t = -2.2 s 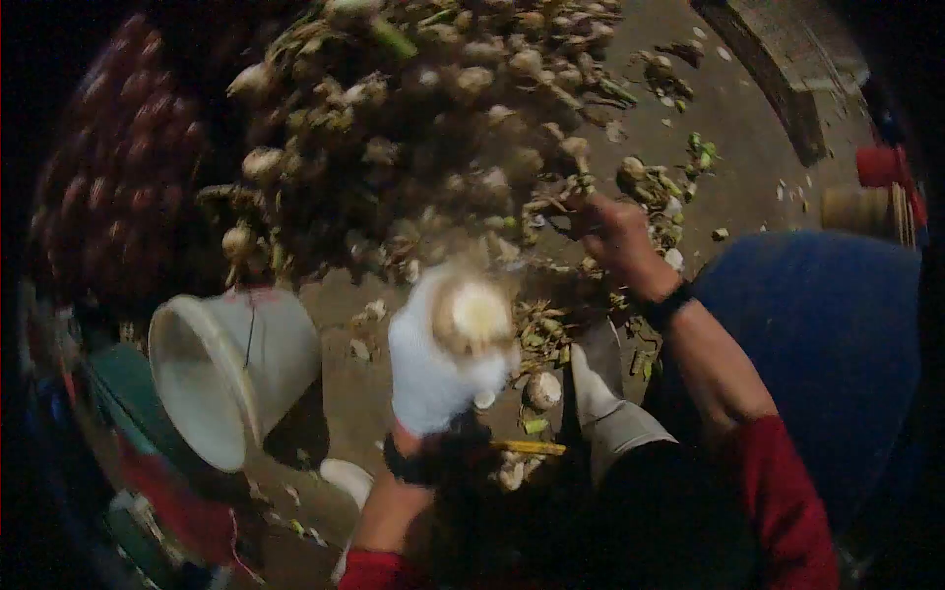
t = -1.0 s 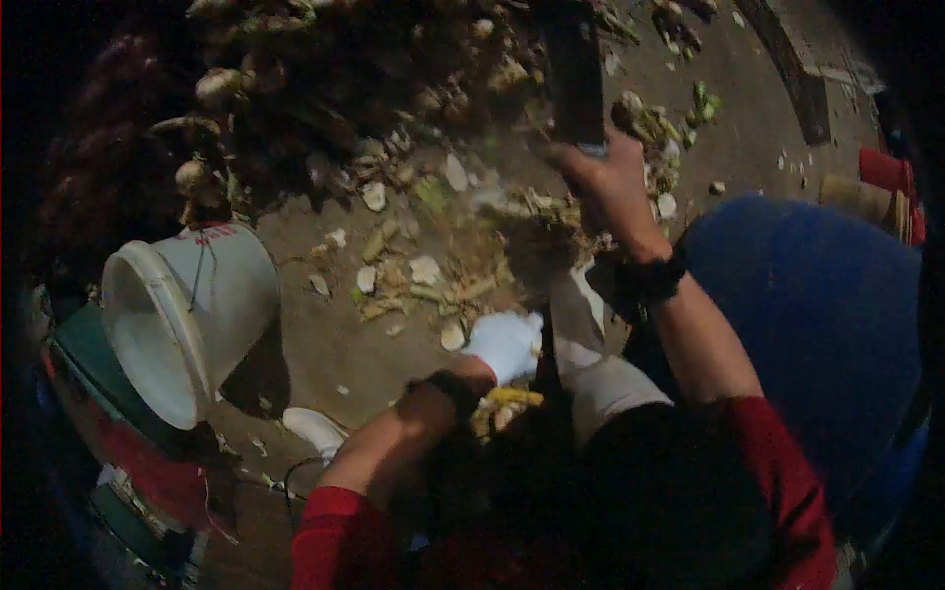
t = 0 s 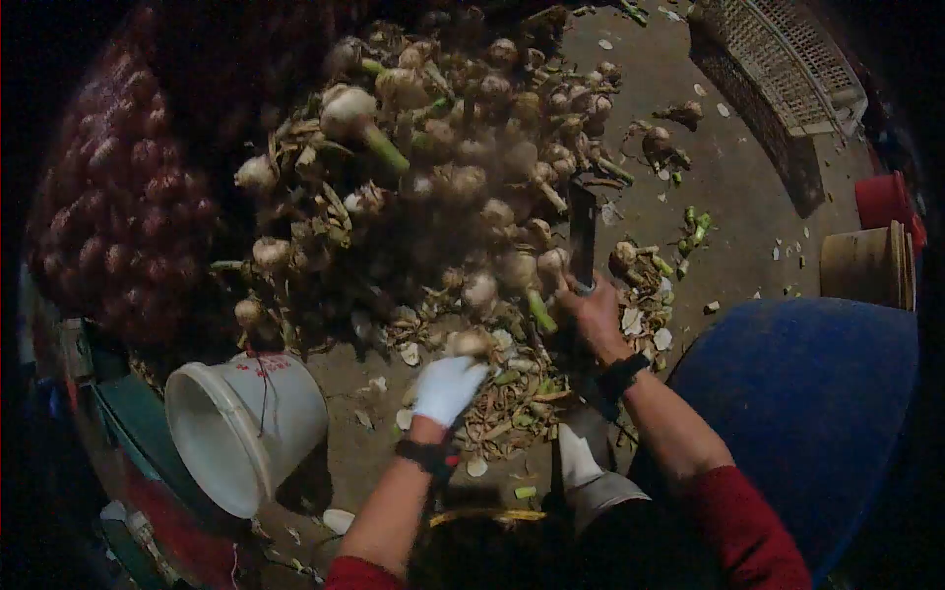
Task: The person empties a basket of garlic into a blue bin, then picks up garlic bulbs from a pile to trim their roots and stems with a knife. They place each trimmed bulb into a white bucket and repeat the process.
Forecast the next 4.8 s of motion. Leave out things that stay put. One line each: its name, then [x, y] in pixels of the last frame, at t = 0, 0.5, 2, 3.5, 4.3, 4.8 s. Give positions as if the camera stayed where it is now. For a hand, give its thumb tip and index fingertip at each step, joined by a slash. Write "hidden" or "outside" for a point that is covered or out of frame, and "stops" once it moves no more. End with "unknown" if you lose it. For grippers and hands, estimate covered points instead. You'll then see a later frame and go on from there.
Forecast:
cleaver knife: [582, 239] [501, 348] [490, 332] [420, 449] [500, 334] [536, 296]
garlic bulb: [470, 345] [436, 345] [439, 400] hidden hidden hidden
garlic bulb: hidden hidden hidden [432, 408] [432, 407] [460, 479]
left hand: [483, 365]/[470, 368] [444, 344]/[436, 317] [460, 415]/[426, 368] [435, 424]/[447, 390] [460, 423]/[431, 382] [470, 487]/[468, 452]
right hand: [558, 287]/[569, 270] [500, 383]/[495, 359] [516, 363]/[511, 345] [497, 430]/[490, 416] [517, 364]/[515, 340] [528, 346]/[536, 337]

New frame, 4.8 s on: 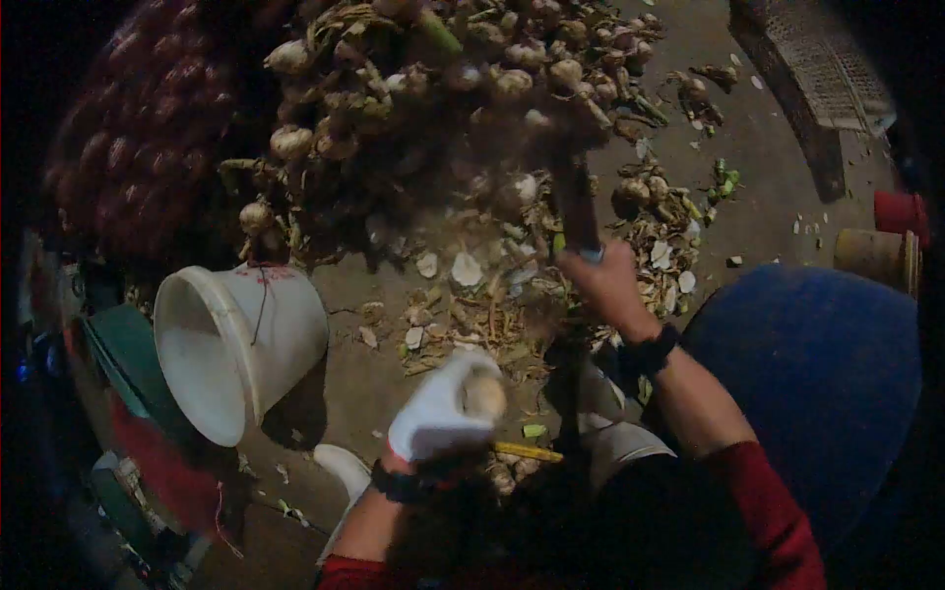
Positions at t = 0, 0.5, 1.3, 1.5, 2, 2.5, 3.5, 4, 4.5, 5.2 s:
cleaver knife: [576, 204] [624, 156] [453, 304] [476, 308] [538, 224] [600, 197] [453, 311] [571, 207] [563, 242] [596, 190]
garlic bulb: hidden [528, 167] [461, 262] [464, 270] [467, 277] [496, 430] hidden hidden hidden hidden
garlic bulb: hidden hidden hidden hidden hidden hidden [471, 263] [471, 285] [449, 323] hidden
left hand: [491, 406]/[492, 363] [554, 170]/[506, 181] [464, 314]/[471, 285] [480, 304]/[462, 261] [501, 306]/[457, 236] [505, 442]/[508, 412] [487, 309]/[474, 260] [506, 301]/[462, 241] [456, 339]/[442, 285] [554, 234]/[537, 198]
right hand: [563, 254]/[571, 248] [609, 218]/[607, 212] [547, 299]/[539, 277] [544, 286]/[533, 263] [526, 287]/[518, 268] [611, 223]/[617, 200] [548, 305]/[546, 283] [569, 252]/[571, 235] [574, 282]/[578, 267] [602, 227]/[605, 210]

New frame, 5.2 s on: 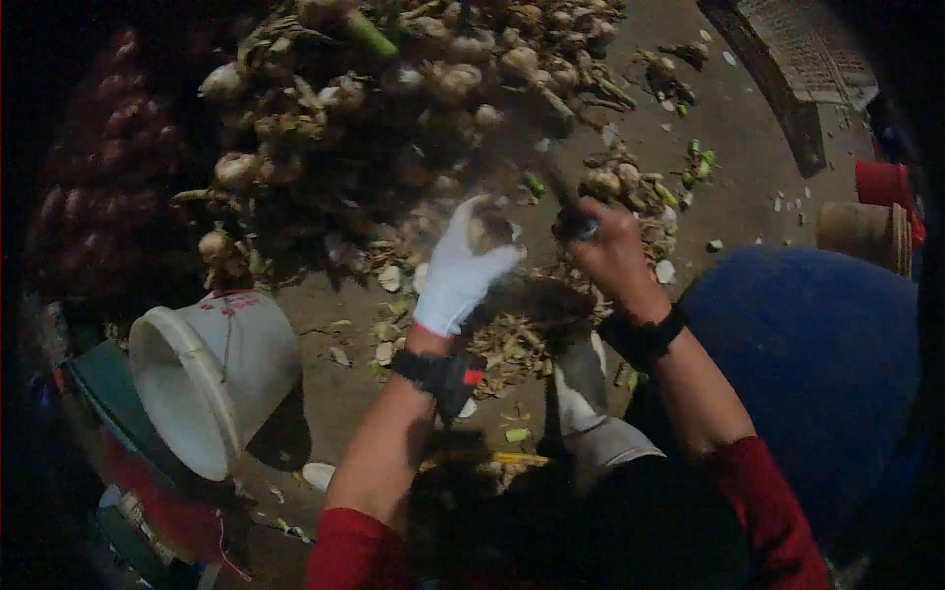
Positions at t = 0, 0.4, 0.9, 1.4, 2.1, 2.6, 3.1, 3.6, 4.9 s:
cleaver knife: [558, 189] [419, 318] [540, 203] [526, 224] [512, 162] [400, 342] [525, 225] [489, 219] [406, 352]
garlic bulb: [489, 232] [429, 265] [425, 311] [451, 376] hidden hidden hidden hidden hidden
garlic bulb: hidden hidden hidden hidden [468, 250] [417, 284] [401, 309] [473, 442] hidden
large garlic bulb with green stem: [325, 7] [325, 7] [325, 7] [325, 7] [325, 7] [325, 7] [325, 7] [325, 7] [408, 305]
left hand: [514, 241]/[494, 203] [448, 305]/[434, 260] [459, 325]/[430, 276] [490, 375]/[464, 346] [492, 277]/[448, 220] [427, 312]/[421, 276] [436, 328]/[388, 270] [459, 427]/[454, 377] [438, 347]/[413, 283]
right hand: [566, 229]/[569, 209] [511, 295]/[509, 282] [548, 252]/[547, 239] [541, 271]/[543, 250] [487, 258]/[495, 238] [502, 320]/[498, 300] [530, 250]/[536, 234] [513, 279]/[515, 254] [506, 341]/[480, 313]

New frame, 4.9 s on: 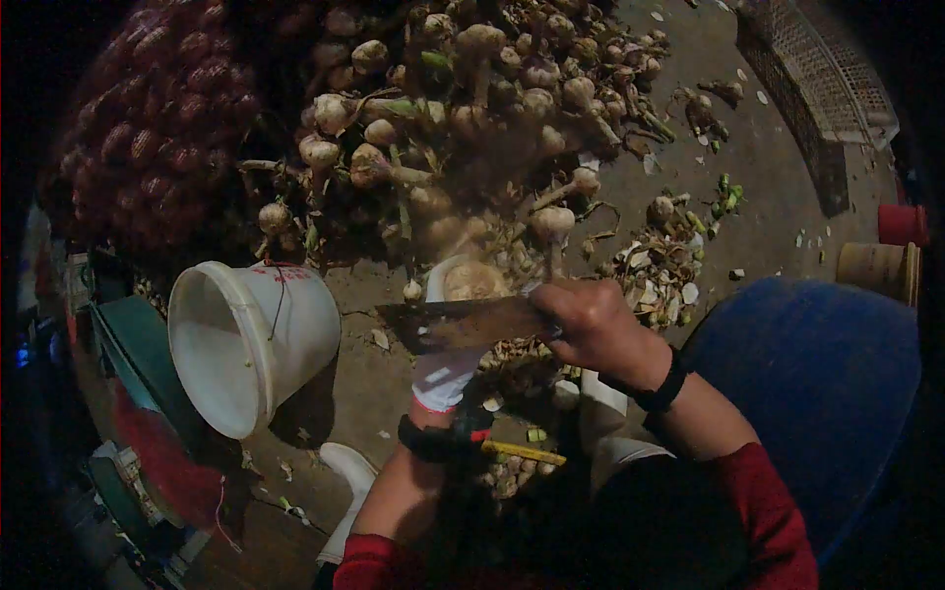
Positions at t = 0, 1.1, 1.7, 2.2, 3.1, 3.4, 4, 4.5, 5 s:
cleaver knife: [465, 323] [538, 257] [600, 200] [605, 198] [559, 227] [544, 244] [448, 334] [478, 299] [513, 260]
large garlic bulb with green stem: [472, 283] [508, 389] hidden hidden hidden hidden hidden hidden hidden
garlic bulb: hidden hidden hidden [424, 261] [424, 261] [403, 257] [452, 290] [456, 333] [452, 318]
left hand: [494, 322]/[476, 267] [526, 401]/[510, 352] [422, 307]/[419, 292] [466, 311]/[454, 267] [306, 334]/[299, 323] [424, 250]/[392, 248] [465, 348]/[436, 297] [483, 332]/[458, 293] [481, 326]/[450, 281]
right hand: [553, 325]/[536, 294] [566, 295]/[566, 280] [585, 256]/[589, 254] [590, 258]/[595, 256] [553, 279]/[561, 270] [546, 297]/[550, 275] [536, 336]/[523, 309] [544, 304]/[538, 275] [523, 312]/[517, 283]

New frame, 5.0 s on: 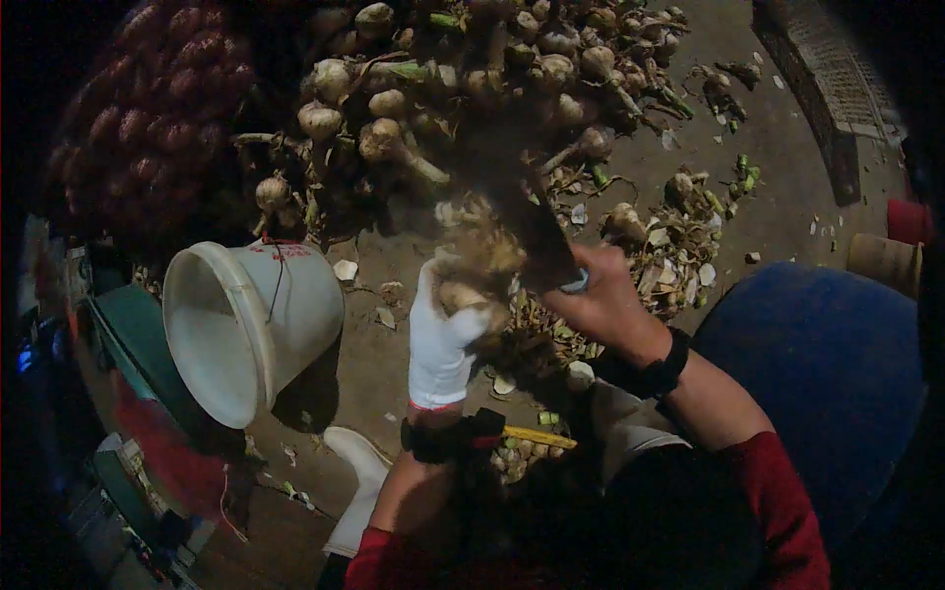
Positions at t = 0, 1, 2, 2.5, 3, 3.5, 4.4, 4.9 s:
cleaver knife: [534, 233] [556, 272] [502, 312] [569, 222] [537, 210] [535, 235] [501, 311] [565, 218]
garlic bulb: hidden [488, 275] [479, 294] [475, 281] hidden hidden hidden hidden
garlic bulb with long stem: [380, 140] [380, 140] [380, 140] [380, 140] [380, 140] [458, 230] [473, 284] [459, 275]
left hand: [500, 304]/[464, 255] [501, 291]/[492, 252] [515, 322]/[488, 277] [510, 306]/[462, 238] [425, 284]/[413, 251] [475, 256]/[439, 201] [511, 307]/[476, 257] [484, 292]/[449, 233]
right hand: [545, 289]/[538, 258] [562, 295]/[565, 273] [564, 296]/[565, 280] [573, 264]/[574, 239] [560, 260]/[564, 240] [565, 282]/[561, 251] [566, 274]/[564, 265] [569, 268]/[571, 241]

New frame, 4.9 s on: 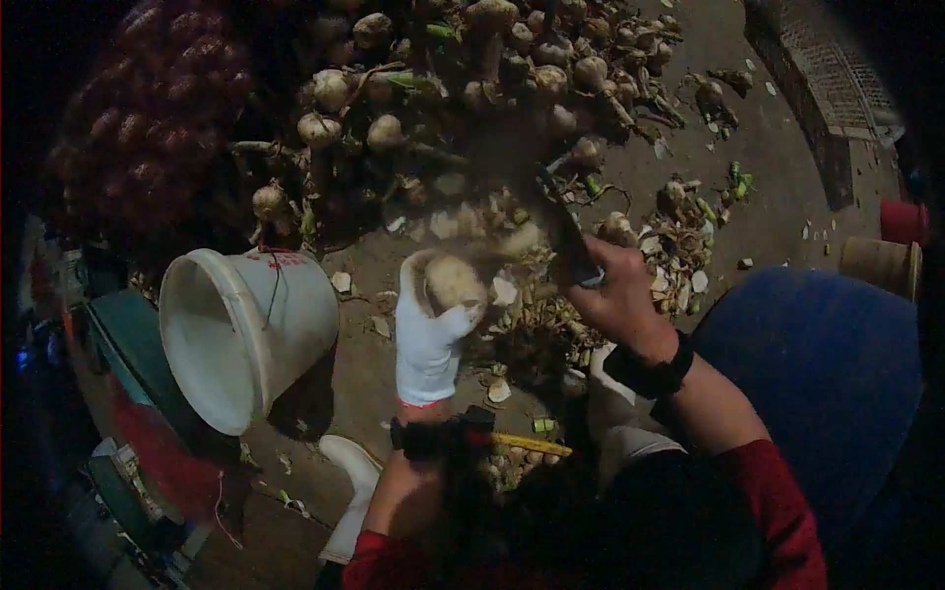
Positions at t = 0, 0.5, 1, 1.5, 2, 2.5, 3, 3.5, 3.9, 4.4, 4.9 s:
cleaver knife: [558, 229] [609, 211] [590, 185] [467, 321] [583, 232] [546, 256] [610, 183] [578, 207] [537, 216] [478, 304] [578, 237]
garlic bulb: hidden hidden [507, 267] [483, 273] [512, 327] [462, 326] hidden hidden hidden hidden hidden
garlic bulb with thin stem: hidden [408, 287] [408, 287] [408, 287] [408, 287] [408, 287] [408, 287] [408, 287] [508, 281] [491, 263] [494, 318]
left hand: [478, 301]/[444, 244] [493, 407]/[485, 367] [522, 284]/[497, 226] [512, 325]/[473, 263] [536, 346]/[499, 279] [442, 332]/[436, 271] [570, 391]/[571, 387] [442, 354]/[449, 322] [510, 280]/[497, 262] [527, 286]/[493, 242] [520, 333]/[490, 279]
right hand: [562, 277]/[564, 251] [619, 228]/[628, 204] [571, 262]/[563, 225] [571, 318]/[567, 296] [590, 254]/[592, 245] [567, 283]/[565, 265] [588, 245]/[595, 243] [570, 265]/[577, 259] [522, 286]/[528, 270] [565, 315]/[566, 287] [589, 260]/[590, 244]

